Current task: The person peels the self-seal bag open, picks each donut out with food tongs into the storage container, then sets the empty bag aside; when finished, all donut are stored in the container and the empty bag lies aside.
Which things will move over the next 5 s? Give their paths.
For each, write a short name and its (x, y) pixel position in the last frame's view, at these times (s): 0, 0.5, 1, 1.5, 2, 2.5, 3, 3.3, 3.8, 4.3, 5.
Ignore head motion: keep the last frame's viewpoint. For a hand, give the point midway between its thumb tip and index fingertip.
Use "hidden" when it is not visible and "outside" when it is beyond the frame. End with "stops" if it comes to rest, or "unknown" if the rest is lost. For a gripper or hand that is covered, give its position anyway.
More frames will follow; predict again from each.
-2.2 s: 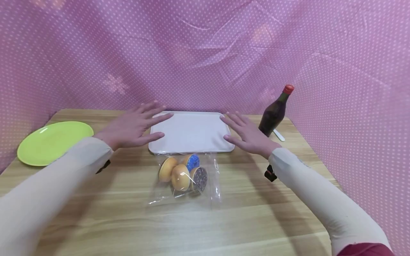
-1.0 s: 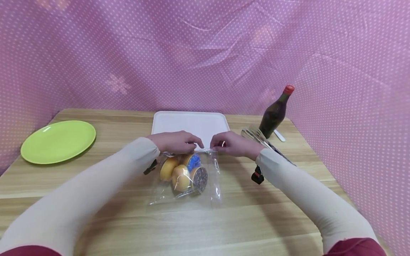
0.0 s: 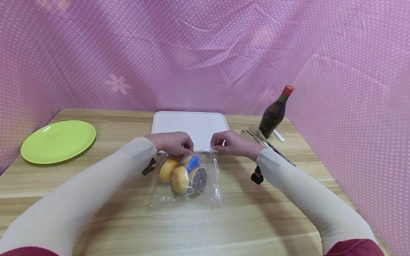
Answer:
left hand: (187, 156) (185, 155) (183, 154) (184, 154) (183, 153) (181, 153) stops
right hand: (211, 149) (212, 150) (217, 151) (217, 148) (211, 157) (212, 157) (220, 159) (221, 160) (216, 165) (217, 168) (225, 173)

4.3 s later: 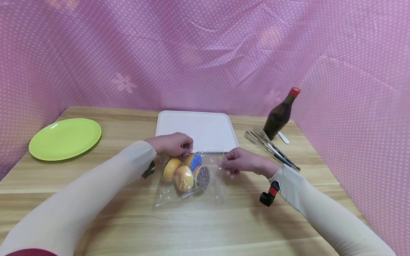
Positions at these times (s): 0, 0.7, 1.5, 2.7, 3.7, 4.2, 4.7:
left hand: (184, 152) (184, 153) (176, 153) (178, 152) (176, 151) stops
right hand: (221, 169) (229, 174) (224, 177) (227, 173) (223, 181) (230, 187) (234, 191)

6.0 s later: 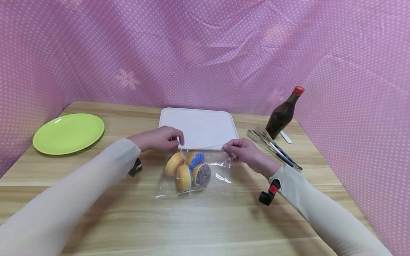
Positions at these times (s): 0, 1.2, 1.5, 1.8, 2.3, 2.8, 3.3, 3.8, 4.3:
left hand: (177, 145) (168, 150) stops
right hand: (221, 150) (223, 151) (223, 151) (223, 149) (222, 147) (225, 146) (253, 143) (265, 144) (264, 148)

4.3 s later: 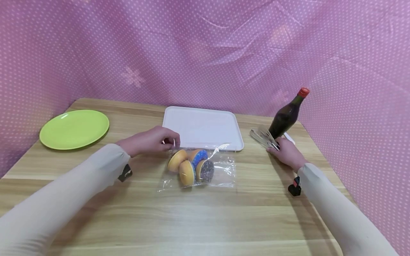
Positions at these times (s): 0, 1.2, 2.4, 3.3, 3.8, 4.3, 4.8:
metal food tongs: (275, 145) (275, 157) (238, 168) (253, 169) (282, 164) (271, 147) (236, 133)
chocolate sprinkled donut: (205, 171) (205, 171) (204, 172) (216, 169) (244, 154) (239, 130) (210, 119)
right hand: (268, 149) (266, 158) (234, 170) (249, 171) (276, 165) (266, 149) (232, 135)

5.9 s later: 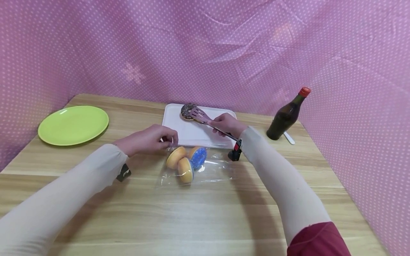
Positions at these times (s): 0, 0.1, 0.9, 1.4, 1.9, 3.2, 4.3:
metal food tongs: (212, 124) (212, 124) (213, 123) (222, 120) (246, 131) (250, 157) (230, 157)
right hand: (207, 127) (207, 127) (207, 124) (217, 122) (240, 132) (247, 160) (230, 162)

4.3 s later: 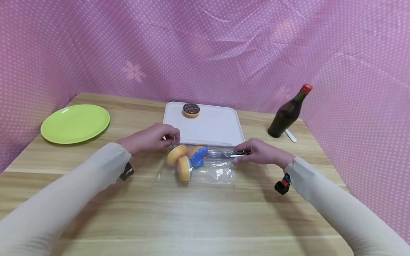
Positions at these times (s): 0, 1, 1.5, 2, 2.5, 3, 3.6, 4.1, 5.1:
metal food tongs: (231, 155) (252, 157) (284, 154) (271, 142) (251, 129) (245, 128) (242, 126) (246, 123) (271, 155)
blue frosted donut: (198, 156) (215, 156) (246, 143) (239, 125) (224, 114) (217, 113) stops
right hand: (231, 160) (250, 161) (278, 157) (265, 143) (243, 130) (237, 128) (234, 128) (238, 125) (267, 159)

